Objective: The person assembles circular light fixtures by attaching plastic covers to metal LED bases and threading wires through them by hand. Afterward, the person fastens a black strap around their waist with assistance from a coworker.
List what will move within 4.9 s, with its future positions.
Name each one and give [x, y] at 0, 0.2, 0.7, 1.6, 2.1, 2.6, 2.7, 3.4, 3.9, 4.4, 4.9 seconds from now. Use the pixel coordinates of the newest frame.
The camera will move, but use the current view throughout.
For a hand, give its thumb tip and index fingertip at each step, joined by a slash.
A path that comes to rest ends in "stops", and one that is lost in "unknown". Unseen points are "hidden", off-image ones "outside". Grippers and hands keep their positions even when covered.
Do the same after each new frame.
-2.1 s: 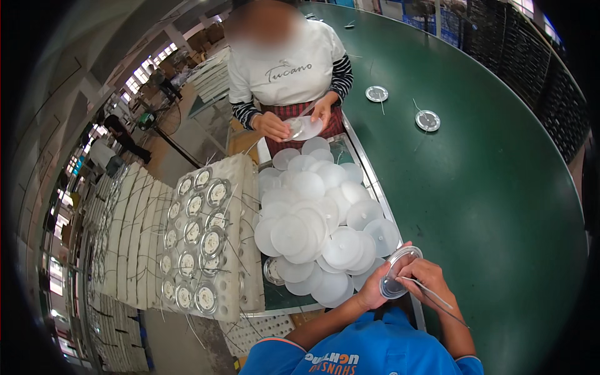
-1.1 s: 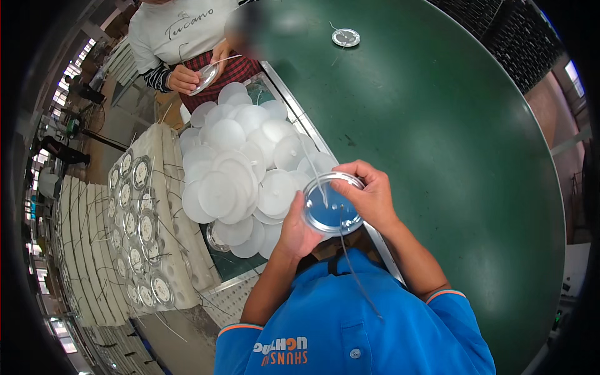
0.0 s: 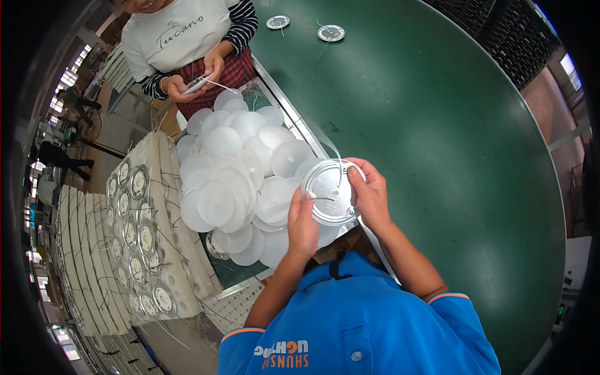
round metal light fixture with cover: [334, 192] [326, 186] [329, 191] [325, 215] [321, 228] [325, 217] [310, 227] [323, 156] stops
left hand: [308, 193]/[312, 181] [298, 189]/[305, 176] [310, 186]/[315, 179] [306, 212]/[305, 196] [301, 217]/[300, 212] [309, 204]/[310, 204] [291, 215]/[297, 209] [187, 282]/[188, 273] [200, 302]/[203, 296] [223, 284]/[222, 275] [225, 246]/[218, 238]
right hand: [345, 171]/[341, 166] [341, 161]/[335, 158] [349, 171]/[342, 165] [330, 192]/[329, 187] [341, 202]/[337, 194] [340, 201]/[331, 198] [328, 206]/[319, 202] [347, 168]/[340, 170] [228, 248]/[227, 241] [232, 264]/[232, 260] [288, 276]/[291, 274]

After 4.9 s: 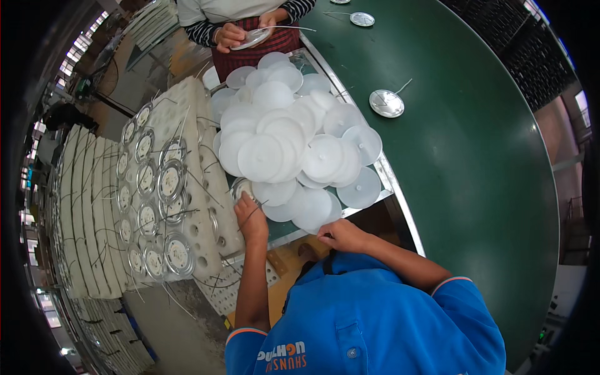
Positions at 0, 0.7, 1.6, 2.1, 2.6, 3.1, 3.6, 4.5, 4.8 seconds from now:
round metal LED base with wires: [244, 191] [237, 223] [335, 227] [411, 178] [407, 173] [380, 180] [354, 186] [365, 185] [360, 184]
frosted round plastic cover: hidden hidden hidden hidden [313, 212] [298, 209] [291, 203] [316, 189] [310, 187]
left hand: [253, 204]/[247, 196] [226, 235]/[225, 236] [320, 196]/[323, 201] [329, 185]/[326, 181] [333, 234]/[319, 209] [303, 235]/[301, 201] [296, 212]/[292, 193] [278, 174]/[320, 168] [271, 170]/[318, 165]
right hand: [323, 239]/[324, 238] [341, 237]/[336, 234] [336, 233]/[331, 221] [413, 175]/[410, 170] [410, 170]/[406, 165] [383, 174]/[381, 173] [359, 179]/[350, 180] [373, 173]/[354, 167] [367, 171]/[350, 164]

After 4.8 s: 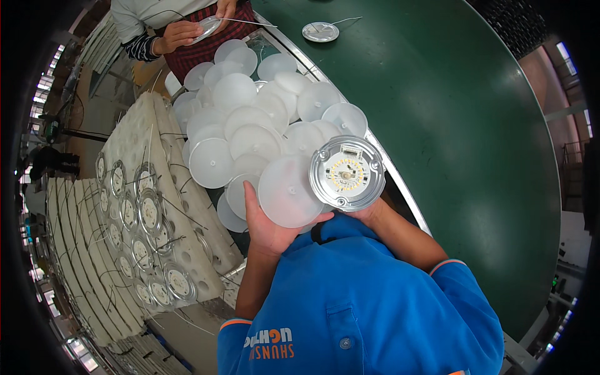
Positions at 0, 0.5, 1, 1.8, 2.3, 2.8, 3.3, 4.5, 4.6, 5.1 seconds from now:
round metal LED base with wires: [347, 173] [291, 191] [298, 198] [302, 207] [298, 201] [273, 221] [256, 197] [283, 166] [283, 159] [298, 150]
frosted round plastic cover: [292, 190] [293, 191] [301, 193] [303, 193] [304, 193] hidden hidden hidden hidden hidden
left hand: [244, 180]/[296, 161] [263, 195]/[291, 157] [267, 193]/[294, 155] unknown
right hand: [353, 156]/[332, 152] [309, 194]/[311, 188] [311, 198]/[317, 193] [312, 205]/[320, 201] [309, 198]/[315, 193] [310, 191]/[295, 169] [287, 154]/[276, 145] [298, 129]/[293, 129] [303, 124]/[297, 125] [325, 129]/[317, 128]

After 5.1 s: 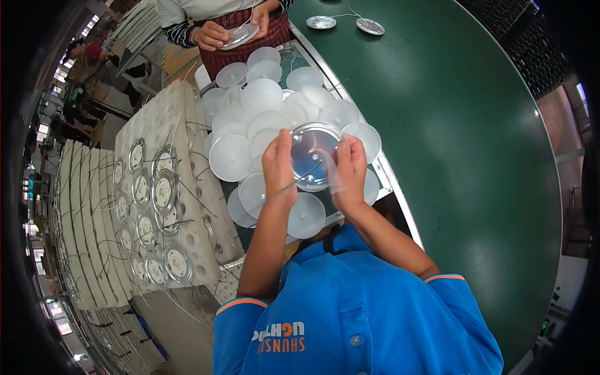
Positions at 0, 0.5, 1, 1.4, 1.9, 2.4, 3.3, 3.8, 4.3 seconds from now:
round metal LED base with wires: [314, 157] [330, 165] [322, 153] [310, 150] [324, 166] [330, 165] [415, 114] [411, 64] [411, 64]
left hand: [285, 133]/[296, 133] [305, 158]/[315, 156] [293, 152]/[304, 141] [279, 132]/[293, 128] [289, 151]/[302, 145] [297, 166]/[309, 154] [313, 165]/[318, 161] [190, 260]/[175, 260] [162, 292]/[177, 293]
right hand: [340, 144]/[333, 141] [333, 131]/[326, 132] [330, 128]/[327, 130] [331, 132]/[325, 126] [327, 148]/[330, 140] [339, 139]/[335, 140] [420, 119]/[414, 115] [365, 139]/[360, 136] [292, 218]/[283, 213]

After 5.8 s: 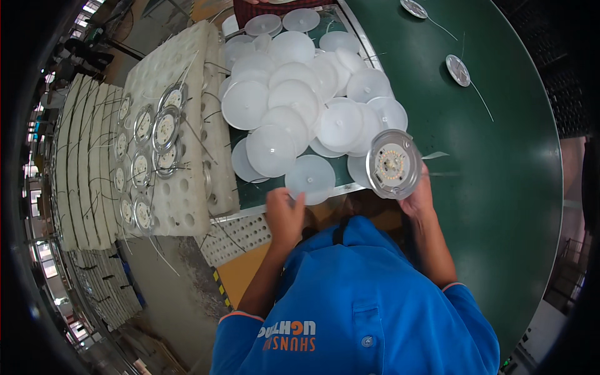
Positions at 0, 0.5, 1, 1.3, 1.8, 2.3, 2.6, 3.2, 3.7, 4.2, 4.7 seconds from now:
round metal LED base with wires: [394, 164] [402, 162] [408, 154] [400, 143] [327, 150] [325, 146] [327, 146] [342, 148] [348, 140] [333, 164] [357, 159]
frosted round plastic cover: [310, 180] [316, 200] [362, 166] [344, 158] [321, 160] [321, 157] [322, 158] [331, 160] [335, 153] hidden hidden
left hand: [301, 195]/[287, 190] [294, 204]/[291, 197] [306, 152]/[357, 142] [295, 136]/[350, 130] [283, 137]/[333, 135] [280, 131]/[335, 130] [284, 129]/[338, 130] [295, 130]/[345, 133] [298, 126]/[348, 125] [318, 129]/[358, 147] [336, 136]/[345, 133]
right hand: [403, 158]/[392, 150] [403, 151]/[380, 148] [415, 143]/[388, 138] [392, 153]/[388, 143] [330, 180]/[331, 174] [332, 175]/[334, 172] [332, 175]/[335, 169] [350, 182]/[348, 169] [342, 167]/[345, 159] [345, 150]/[348, 125] [382, 140]/[375, 134]

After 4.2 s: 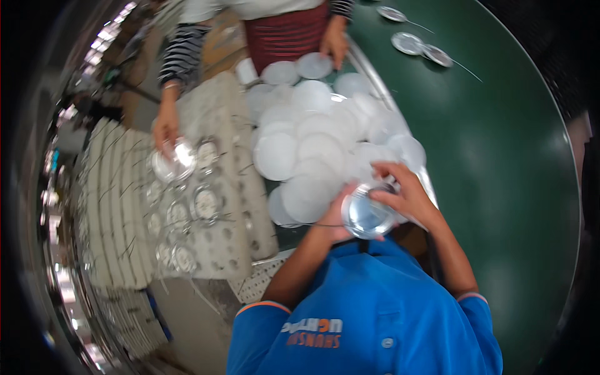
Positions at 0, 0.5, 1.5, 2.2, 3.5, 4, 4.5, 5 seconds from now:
round metal LED base with wires: [369, 211] [387, 201] [470, 107] stops
round metal LED base with wires: [206, 156] [206, 156] [210, 161] [370, 212] [454, 187] [417, 195] [398, 200] [369, 213]
frosted round plastic cover: hidden hidden hidden hidden [406, 191] [353, 187] [366, 216] [353, 214]
left hand: [352, 176]/[387, 188] [367, 180]/[375, 175] [220, 149]/[214, 153] [356, 186]/[363, 195] [381, 198]/[386, 197] [336, 197]/[310, 174] [349, 214]/[375, 200] [315, 194]/[364, 185]
right hand: [377, 193]/[378, 170] [407, 178]/[400, 172] [395, 191]/[390, 187] [371, 223]/[374, 207] [458, 184]/[447, 173] [429, 181]/[409, 175] [413, 184]/[392, 179] [373, 217]/[377, 217]

